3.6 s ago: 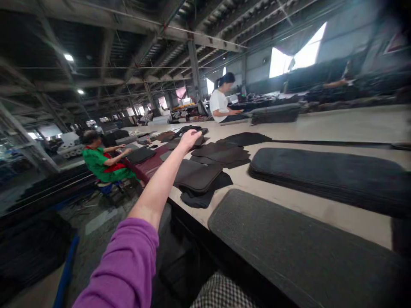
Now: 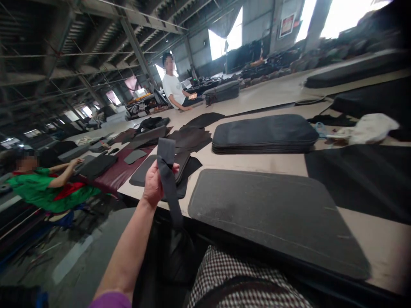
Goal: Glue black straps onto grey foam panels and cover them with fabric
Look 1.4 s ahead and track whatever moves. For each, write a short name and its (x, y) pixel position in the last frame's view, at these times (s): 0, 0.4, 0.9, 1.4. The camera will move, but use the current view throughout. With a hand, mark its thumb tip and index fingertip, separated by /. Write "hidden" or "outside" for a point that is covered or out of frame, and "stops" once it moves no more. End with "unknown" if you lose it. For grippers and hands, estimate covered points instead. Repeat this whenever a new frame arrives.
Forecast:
black strap: (169, 178) (252, 255) (278, 262) (290, 228)
left hand: (167, 163)/(168, 161) (248, 257)/(253, 257) (265, 225)/(259, 229) (275, 180)/(272, 184)

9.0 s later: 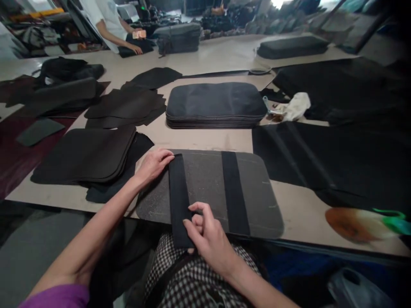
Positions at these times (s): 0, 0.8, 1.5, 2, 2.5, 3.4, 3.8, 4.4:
black strap: (179, 201) (178, 185) (174, 186) (175, 187) (176, 195) stops
black fabric sheet with printed lettering: (315, 161) (315, 161) (315, 161) (315, 161) (315, 161) (305, 150) (257, 150) (247, 152)
left hand: (173, 157)/(173, 159) (182, 151)/(181, 152) (180, 161)/(181, 158) (180, 164)/(182, 158) (182, 157)/(180, 155) (305, 133)/(283, 144) (260, 136)/(244, 125) (253, 139)/(240, 127)
right hand: (186, 220)/(188, 212) (179, 209)/(180, 204) (168, 215)/(173, 211) (172, 221)/(171, 218) (268, 184)/(262, 172) (303, 168)/(291, 163) (328, 159)/(345, 149) (325, 159)/(324, 154)

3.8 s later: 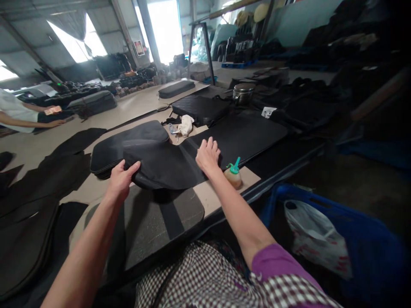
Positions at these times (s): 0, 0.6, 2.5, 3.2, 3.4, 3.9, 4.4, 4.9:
black fabric sheet with printed lettering: (172, 163) (167, 169) (135, 223) (127, 236) (127, 236) (119, 235) (123, 223) (97, 225)
left hand: (143, 163)/(139, 158) (135, 168)/(133, 161) (91, 248)/(79, 245) (88, 254)/(77, 243) (89, 254)/(78, 244) (86, 254)/(73, 244) (85, 259)/(95, 241) (131, 212)/(122, 196)
right hand: (200, 152)/(204, 143) (202, 152)/(202, 148) (188, 201)/(190, 188) (184, 207)/(187, 185) (185, 205)/(189, 184) (186, 201)/(188, 184) (191, 198)/(181, 196) (165, 196)/(166, 178)

